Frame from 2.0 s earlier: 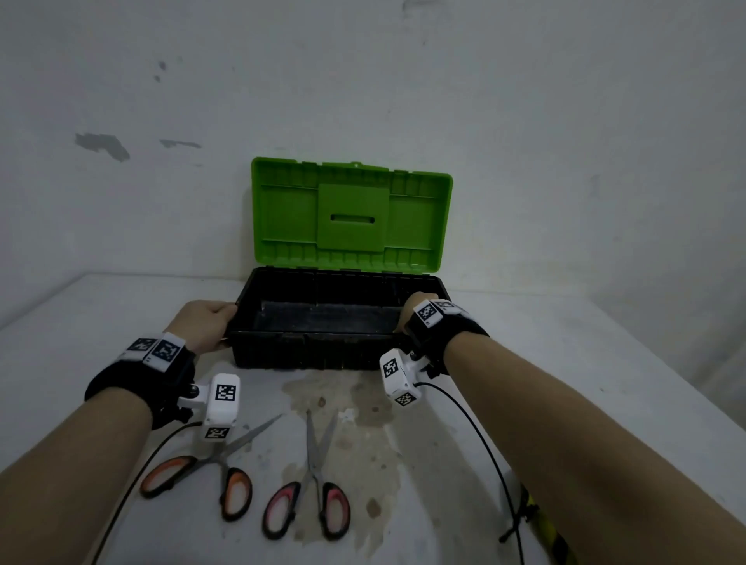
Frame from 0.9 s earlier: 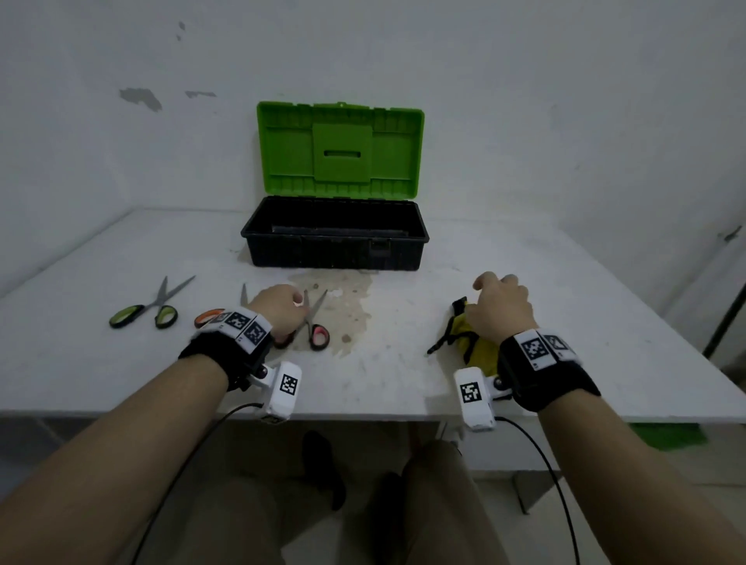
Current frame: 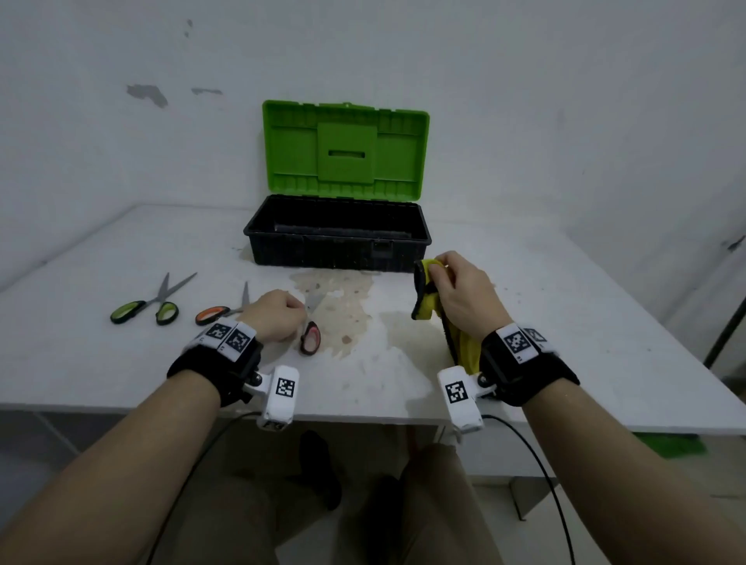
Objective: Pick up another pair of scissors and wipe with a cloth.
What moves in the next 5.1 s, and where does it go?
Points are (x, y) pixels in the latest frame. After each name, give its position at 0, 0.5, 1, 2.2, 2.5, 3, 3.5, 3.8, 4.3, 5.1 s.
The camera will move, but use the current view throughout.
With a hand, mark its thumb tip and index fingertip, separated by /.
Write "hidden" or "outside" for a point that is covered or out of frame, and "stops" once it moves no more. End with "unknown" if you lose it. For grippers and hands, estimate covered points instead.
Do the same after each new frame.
red-and-black-handled scissors: (308, 322) (364, 316) (373, 322) (384, 328) (386, 326) (381, 326) (390, 324) (388, 323) (391, 321) (387, 327)
yellow cloth with black trim: (449, 319) (432, 338) (431, 335) (446, 333) (462, 334) (431, 351) (447, 339) (450, 348) (447, 347) (440, 355)
left hand: (298, 316)/(303, 329) (362, 315)/(362, 325) (377, 320)/(367, 331) (386, 323)/(382, 338) (389, 323)/(378, 339) (385, 323)/(378, 338) (393, 323)/(385, 337) (392, 322)/(382, 338) (394, 321)/(385, 334) (391, 327)/(381, 340)
right hand: (434, 262)/(433, 276) (407, 303)/(404, 303) (412, 307)/(404, 293) (421, 283)/(414, 278) (395, 316)/(389, 315) (391, 309)/(399, 306) (399, 305)/(400, 293) (399, 315)/(392, 312) (403, 309)/(397, 306) (410, 302)/(405, 303)

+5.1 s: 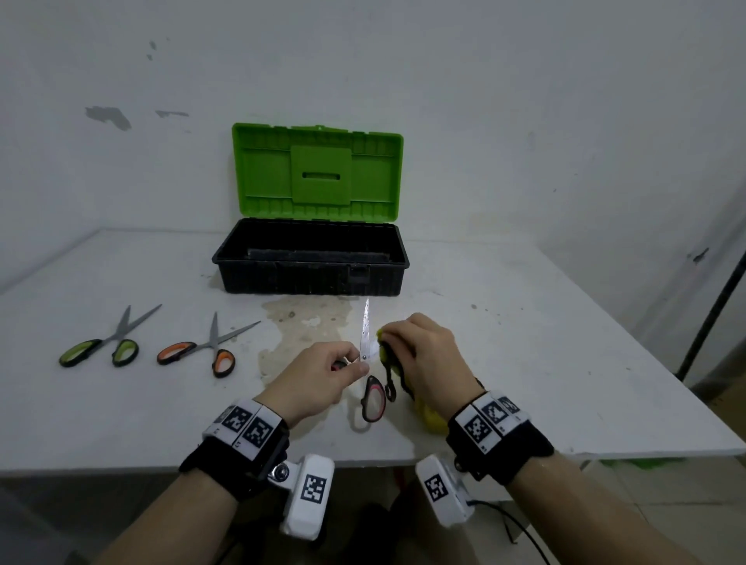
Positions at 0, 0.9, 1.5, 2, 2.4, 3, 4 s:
red-and-black-handled scissors: (365, 361) (360, 373) (364, 376) (360, 373) (366, 378) (364, 375) (365, 372)
yellow cloth with black trim: (420, 394) (422, 412) (425, 410) (425, 394) (418, 377) (411, 382) (404, 416)
left hand: (368, 362)/(357, 378) (363, 371)/(356, 387) (366, 373)/(357, 390) (364, 375)/(357, 396) (371, 380)/(358, 397) (367, 372)/(361, 392) (353, 356)/(357, 376)
right hand: (387, 335)/(382, 335) (366, 367)/(357, 365) (371, 360)/(364, 363) (378, 335)/(371, 340) (387, 309)/(379, 316) (378, 316)/(372, 320) (370, 359)/(360, 356)

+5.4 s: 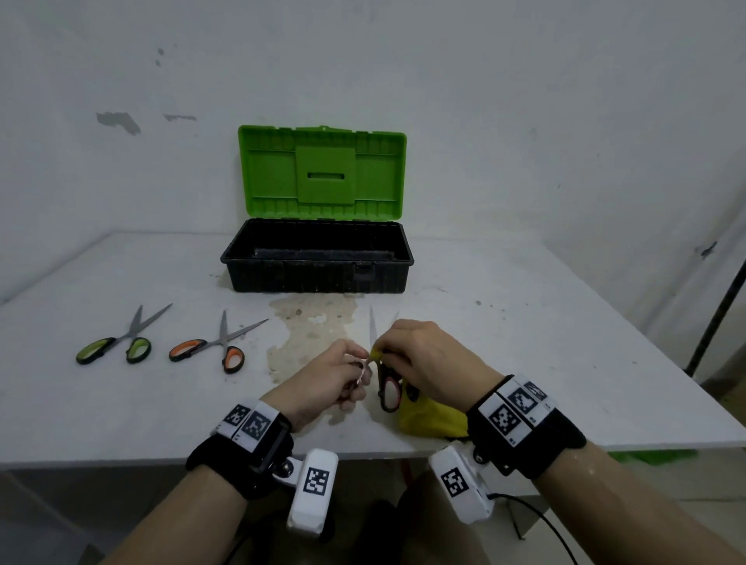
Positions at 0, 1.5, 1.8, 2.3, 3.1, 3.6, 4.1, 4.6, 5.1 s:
red-and-black-handled scissors: (375, 362) (383, 347) (381, 344) (373, 355) (359, 357) (369, 353) (365, 355) (366, 358) (366, 362)
yellow cloth with black trim: (423, 410) (424, 404) (421, 404) (414, 405) (423, 389) (418, 405) (420, 405) (419, 406) (421, 389)
left hand: (355, 368)/(367, 358) (366, 354)/(385, 344) (361, 344)/(379, 343) (371, 355)/(379, 351) (358, 355)/(358, 364) (364, 356)/(364, 363) stops
right hand: (380, 354)/(374, 353) (394, 332)/(385, 332) (387, 334)/(381, 330) (377, 348)/(372, 338) (395, 336)/(396, 323) (374, 353)/(367, 346) (374, 354)/(367, 350) (377, 347)/(372, 346) (391, 323)/(388, 328)

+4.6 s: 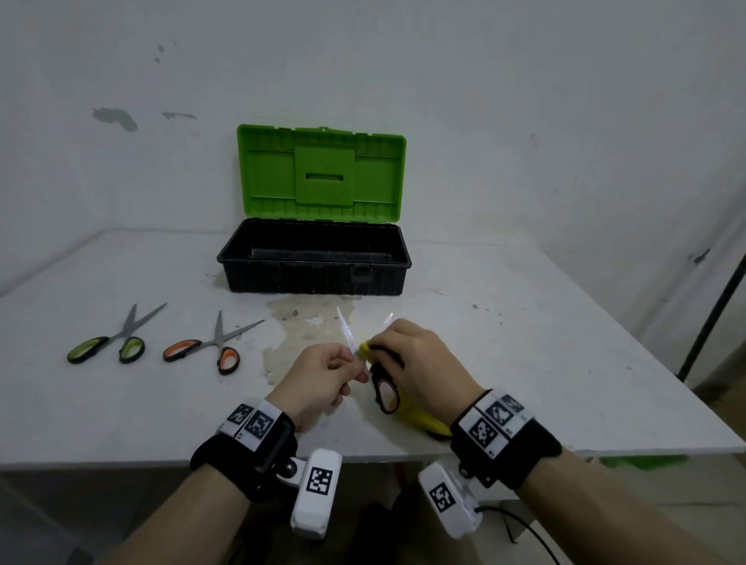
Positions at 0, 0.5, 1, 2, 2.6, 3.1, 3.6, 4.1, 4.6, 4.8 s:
red-and-black-handled scissors: (364, 360) (363, 365) (361, 362) (367, 360) (362, 374) (361, 377) (363, 372) (363, 372) (361, 364) (361, 363)
yellow cloth with black trim: (416, 409) (419, 392) (423, 386) (407, 392) (415, 416) (420, 409) (419, 406) (414, 405) (416, 415) (417, 430)
right hand: (374, 350)/(370, 348) (389, 326)/(386, 330) (392, 323)/(393, 323) (375, 355)/(385, 338) (364, 361)/(362, 354) (369, 351)/(367, 348) (376, 336)/(372, 338) (372, 331)/(370, 334) (366, 339)/(367, 340) (364, 354)/(361, 358)

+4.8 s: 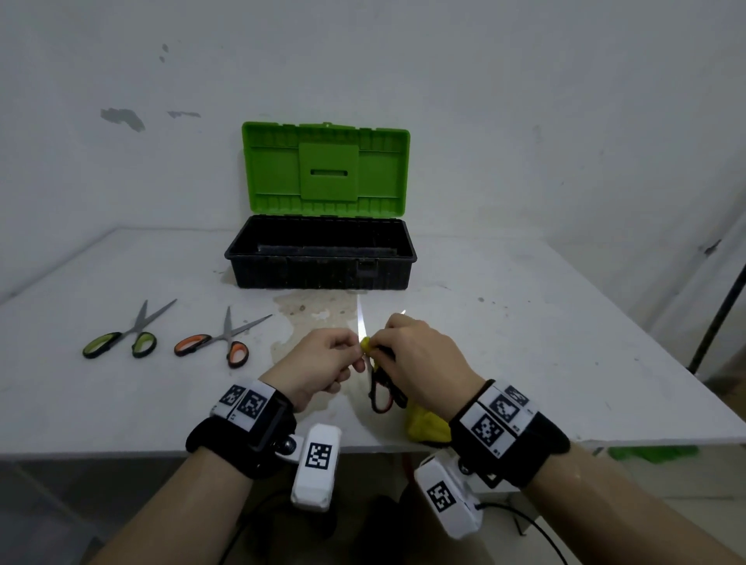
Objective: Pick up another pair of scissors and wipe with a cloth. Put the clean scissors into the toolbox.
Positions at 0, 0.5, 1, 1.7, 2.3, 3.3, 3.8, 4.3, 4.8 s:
red-and-black-handled scissors: (367, 355) (364, 355) (363, 349) (362, 349) (362, 346) (389, 316) (379, 292) (357, 259) (361, 227)
yellow cloth with black trim: (422, 414) (425, 426) (421, 412) (421, 433) (419, 415) (468, 347) stops
left hand: (359, 348)/(362, 358) (359, 348)/(360, 362) (358, 336)/(364, 350) (361, 345)/(369, 349) (354, 332)/(358, 346) (379, 305)/(390, 319) (365, 311)/(372, 307) (349, 273)/(351, 272) (247, 215)/(242, 218)
right hand: (370, 346)/(367, 350) (364, 366)/(355, 367) (366, 343)/(369, 343) (360, 379)/(360, 377) (369, 358)/(365, 359) (425, 308)/(427, 309) (392, 306)/(393, 321) (348, 283)/(367, 289) (353, 233)/(377, 239)

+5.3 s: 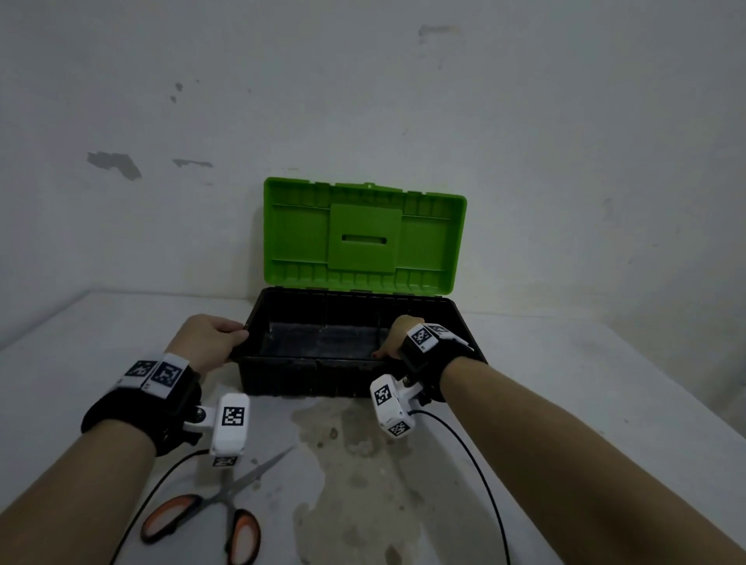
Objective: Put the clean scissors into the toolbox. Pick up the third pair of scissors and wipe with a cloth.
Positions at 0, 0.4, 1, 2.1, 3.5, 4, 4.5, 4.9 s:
orange-and-black-handled scissors: (224, 499) (224, 499) (248, 497) (283, 479) (461, 557) outside outside outside
yellow cloth with black trim: outside outside outside (567, 543) outside outside outside outside
left hand: (243, 337)/(243, 334) (238, 329)/(237, 325) (270, 479)/(257, 459) (263, 514)/(268, 508) (469, 553)/outside outside outside outside
right hand: (357, 361)/(392, 357) (377, 342)/(398, 347) (555, 489)/(557, 468) (531, 462)/(528, 465) (486, 557)/(474, 532) (521, 483)/(513, 485) outside/(502, 549) (520, 539)/(513, 529)

